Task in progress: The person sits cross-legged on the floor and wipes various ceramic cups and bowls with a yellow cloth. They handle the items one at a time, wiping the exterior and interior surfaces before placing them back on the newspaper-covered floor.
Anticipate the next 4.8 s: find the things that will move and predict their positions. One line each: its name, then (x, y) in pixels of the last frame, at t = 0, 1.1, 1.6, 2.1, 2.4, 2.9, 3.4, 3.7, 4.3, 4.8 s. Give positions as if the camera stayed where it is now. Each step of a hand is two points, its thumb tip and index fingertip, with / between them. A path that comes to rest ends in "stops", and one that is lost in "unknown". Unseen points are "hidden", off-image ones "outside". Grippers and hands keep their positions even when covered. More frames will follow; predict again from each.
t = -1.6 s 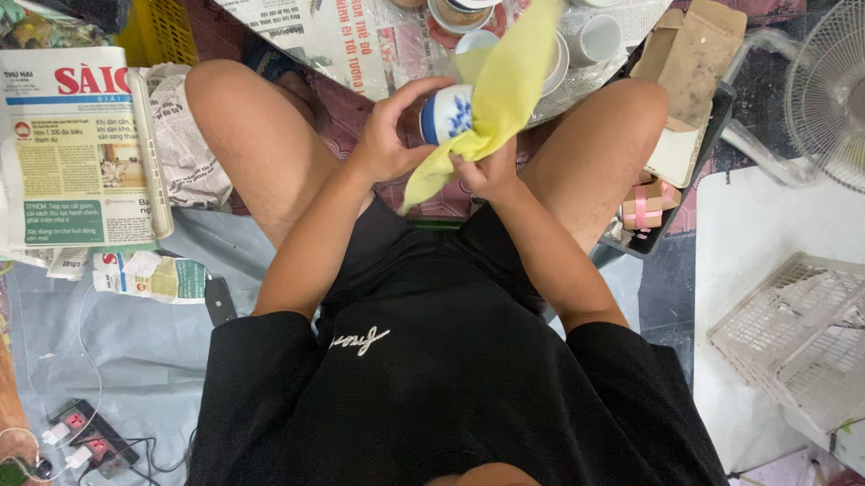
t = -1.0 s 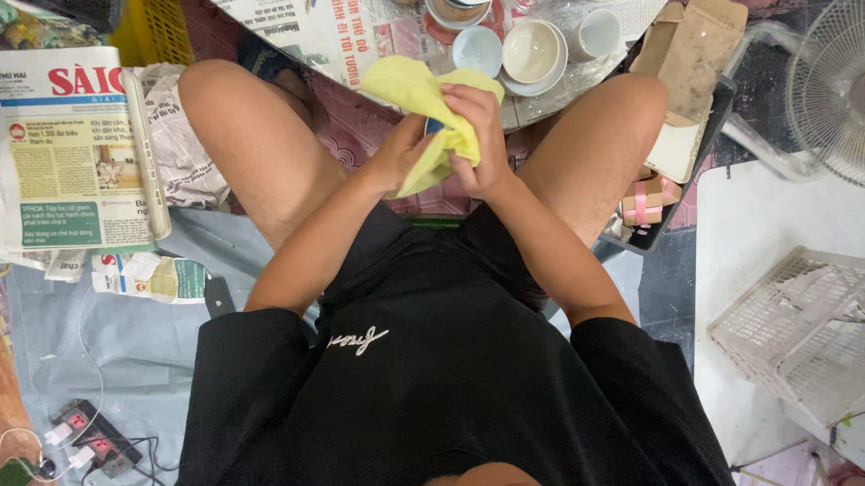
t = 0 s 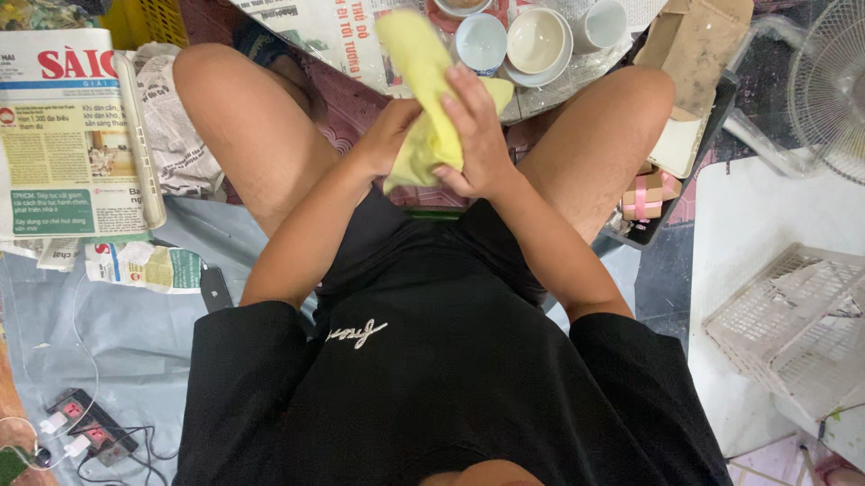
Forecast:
yellow cloth: (432, 105) (421, 140) (444, 144) (447, 142) (460, 121) (432, 92) (476, 85) (439, 125) (458, 99) (441, 99)
blue and white ceramic cup: hidden (432, 97) (442, 90) (450, 98) (439, 96) (393, 74) (404, 82) (390, 74) (437, 87) (442, 134)
left hand: (446, 140)/(457, 116) (401, 70)/(442, 98) (445, 128)/(434, 56) (460, 130)/(452, 91) (455, 138)/(427, 46) (394, 110)/(411, 47) (387, 101)/(418, 65) (347, 80)/(402, 51) (460, 123)/(433, 60) (445, 102)/(470, 97)
right hand: (432, 164)/(446, 94) (418, 146)/(424, 124) (459, 117)/(448, 107) (475, 106)/(454, 91) (470, 118)/(475, 75) (409, 147)/(435, 79) (416, 156)/(423, 107) (414, 168)/(408, 119) (450, 178)/(432, 115) (426, 155)/(447, 104)

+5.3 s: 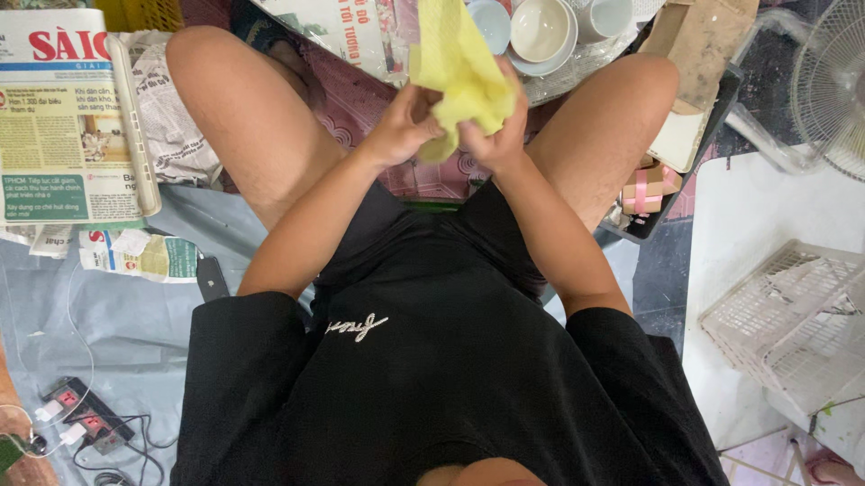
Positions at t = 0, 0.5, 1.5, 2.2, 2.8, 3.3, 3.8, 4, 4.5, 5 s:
yellow cloth: (459, 74) (465, 68) (479, 67) (447, 107) (467, 88) (473, 124) (473, 121) (483, 114) (424, 129) (439, 137)
blue and white ceramic cup: (446, 116) (449, 108) hidden hidden hidden (464, 94) (426, 84) (442, 93) (419, 98) (431, 92)
left hand: (456, 121)/(459, 58) (455, 129)/(452, 82) (449, 119)/(443, 73) (444, 108)/(451, 85) (451, 125)/(444, 67) (478, 132)/(459, 47) (423, 121)/(424, 34) (450, 132)/(445, 54) (403, 63)/(449, 59) (439, 97)/(430, 66)
right hand: (462, 116)/(477, 65) (459, 92)/(468, 49) (454, 110)/(487, 58) (426, 132)/(452, 77) (454, 99)/(477, 58) (506, 55)/(456, 50) (491, 67)/(479, 61) (529, 67)/(526, 31) (446, 136)/(458, 95) (457, 106)/(445, 121)

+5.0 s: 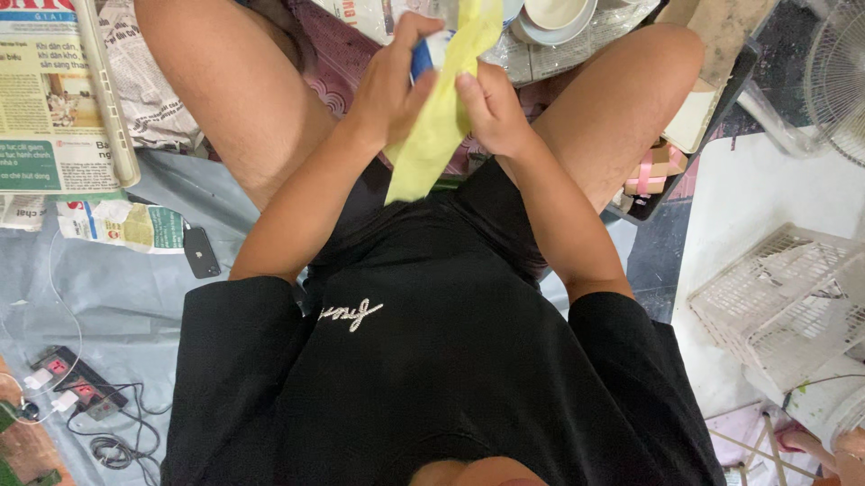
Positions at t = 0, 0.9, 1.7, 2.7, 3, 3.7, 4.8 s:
yellow cloth: (439, 108) (423, 72) (434, 69) (479, 81) (474, 80) (472, 60) (438, 112)
blue and white ceramic cup: (432, 58) hidden hidden (457, 45) (457, 37) (447, 51) outside
left hand: (441, 64)/(431, 28) (423, 34)/(450, 16) (441, 43)/(457, 37) (461, 82)/(470, 15) (443, 80)/(436, 10) (453, 93)/(446, 2) outside
right hand: (460, 75)/(446, 90) (442, 111)/(460, 36) (472, 64)/(475, 44) (486, 54)/(463, 49) (496, 45)/(476, 30) (467, 71)/(458, 59) (478, 110)/(465, 100)

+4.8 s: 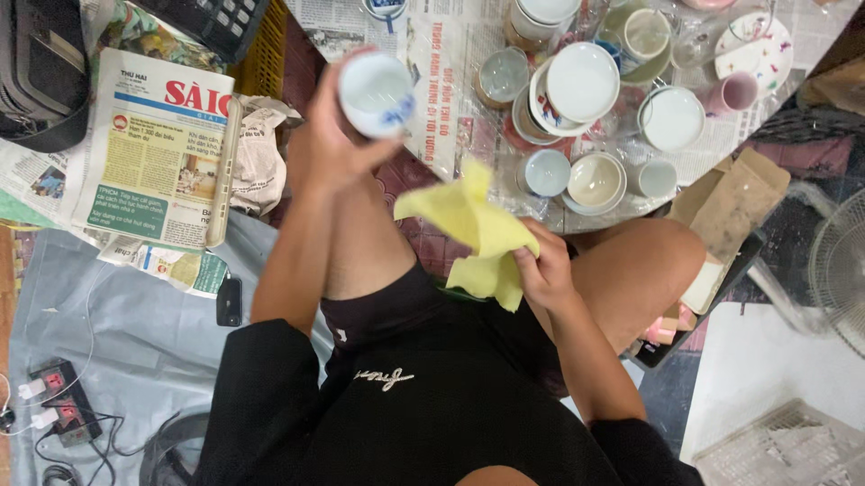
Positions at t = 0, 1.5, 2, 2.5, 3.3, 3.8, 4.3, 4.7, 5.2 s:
yellow cloth: (480, 236) (467, 247) (465, 243) (476, 226) (450, 158) (454, 160) (456, 165) (458, 184) (459, 196)
small white ceramic dish: (546, 4) (546, 4) (546, 4) (452, 48) (453, 210) hidden hidden hidden hidden
left hand: (395, 138)/(367, 58) outside unknown
right hand: (514, 243)/(504, 231) (496, 244)/(485, 238) (492, 240)/(483, 234) (521, 215)/(507, 203) (457, 229)/(453, 200) (462, 221)/(457, 209) (496, 203)/(497, 182) (514, 186)/(506, 182) (531, 181)/(526, 179)

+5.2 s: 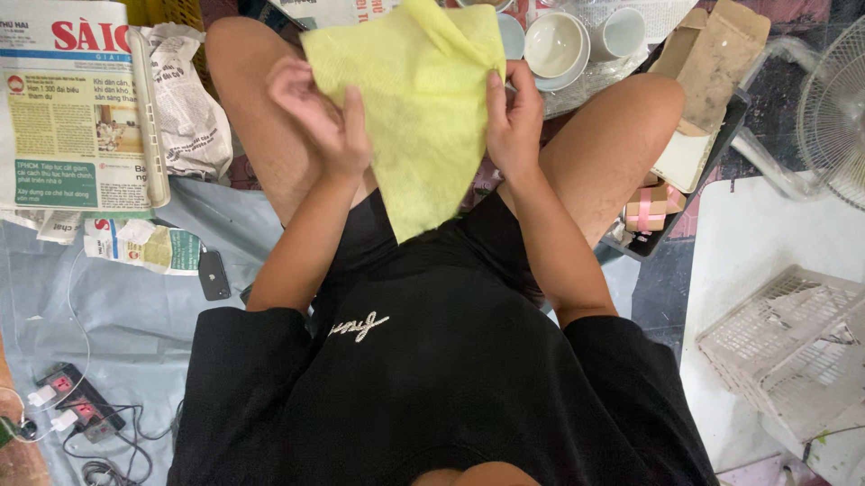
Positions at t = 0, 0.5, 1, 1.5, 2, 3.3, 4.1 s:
yellow cloth: (416, 108) (442, 140) (394, 86) (420, 80) (417, 67) (419, 89) (444, 85)
small white ceramic dish: hidden hidden (484, 106) (426, 77) (434, 103) (433, 106) (451, 72)
left hand: (366, 90)/(323, 74) (422, 110)/(421, 103) (361, 73)/(383, 66) (405, 95)/(417, 98) (420, 109)/(387, 73) (415, 117)/(422, 104) (415, 71)/(404, 57)
right hand: (491, 76)/(486, 76) (461, 100)/(462, 89) (464, 103)/(461, 87) (458, 115)/(454, 84) (469, 103)/(464, 83) (458, 107)/(445, 93) (475, 85)/(479, 79)

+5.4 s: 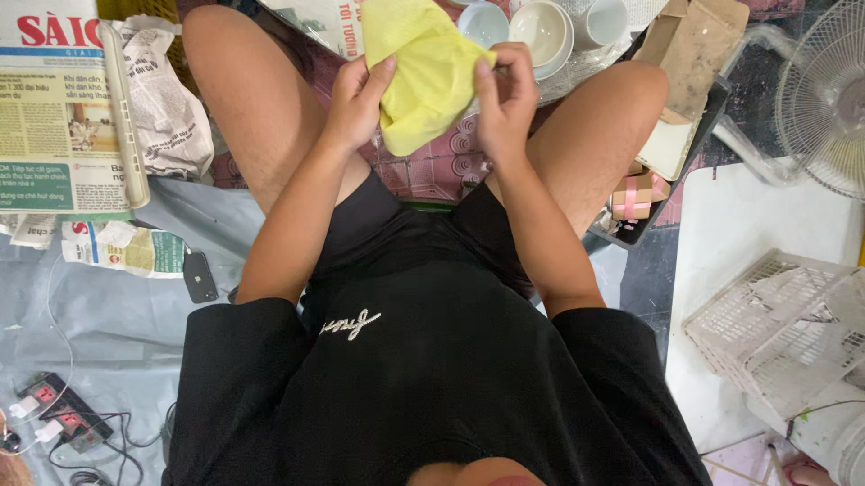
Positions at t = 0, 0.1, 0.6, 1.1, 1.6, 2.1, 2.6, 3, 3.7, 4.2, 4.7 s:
yellow cloth: (422, 73) (431, 79) (420, 77) (427, 73) (433, 81) (431, 78) (429, 86) (427, 78) (422, 97) (419, 97) (410, 101)
left hand: (389, 59)/(404, 66) (394, 64)/(411, 67) (407, 72)/(414, 72) (406, 82)/(404, 62) (406, 80)/(406, 67) (408, 87)/(400, 71) (406, 79)/(406, 67) (403, 86)/(407, 65) (417, 90)/(386, 87) (401, 77)/(385, 80) (374, 75)/(389, 51)
right hand: (482, 66)/(485, 67) (491, 58)/(494, 63) (454, 86)/(450, 56) (453, 81)/(468, 76) (462, 89)/(461, 67) (445, 95)/(467, 82) (453, 93)/(454, 68) (452, 96)/(462, 72) (439, 107)/(463, 93) (450, 97)/(446, 83) (443, 106)/(441, 79)

